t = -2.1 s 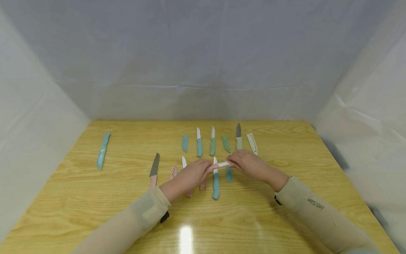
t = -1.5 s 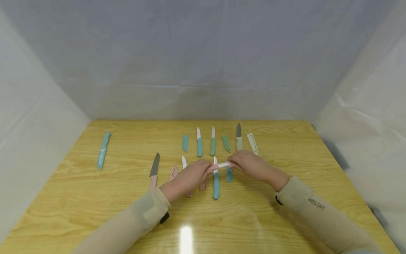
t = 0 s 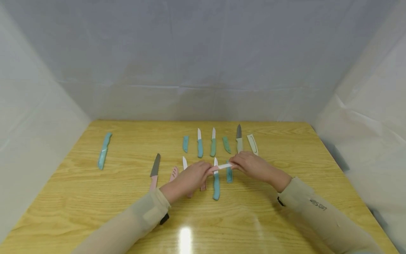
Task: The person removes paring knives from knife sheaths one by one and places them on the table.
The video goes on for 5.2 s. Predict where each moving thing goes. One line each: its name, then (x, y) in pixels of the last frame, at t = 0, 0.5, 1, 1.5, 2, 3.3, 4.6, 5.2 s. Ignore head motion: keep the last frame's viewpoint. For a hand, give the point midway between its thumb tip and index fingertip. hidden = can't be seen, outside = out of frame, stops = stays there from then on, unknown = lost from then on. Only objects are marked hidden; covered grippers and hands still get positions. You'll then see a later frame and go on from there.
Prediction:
pink paring knife with white blade: (215, 168) (215, 168) (215, 168) (215, 169) (213, 165) (239, 176) (242, 183) (242, 183)
pink knife sheath: (233, 164) (233, 164) (235, 165) (237, 164) (246, 157) (259, 171) (262, 182) hidden
left hand: (209, 169) (209, 169) (210, 169) (210, 170) (205, 168) (231, 182) (233, 179) unknown
right hand: (224, 165) (225, 165) (225, 166) (228, 165) (237, 160) (252, 168) (252, 177) unknown

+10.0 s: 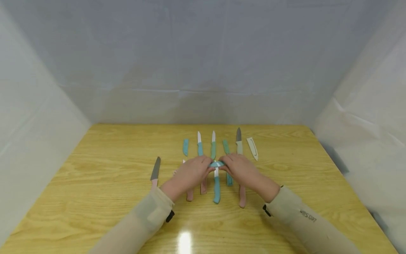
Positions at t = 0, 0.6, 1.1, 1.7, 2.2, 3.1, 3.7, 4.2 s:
blue knife sheath: (222, 164) (224, 165) (225, 165) (226, 165) (228, 164) (231, 164) (233, 164) (235, 163)
right hand: (214, 164) (215, 166) (216, 166) (217, 166) (219, 166) (223, 166) (225, 166) (226, 164)

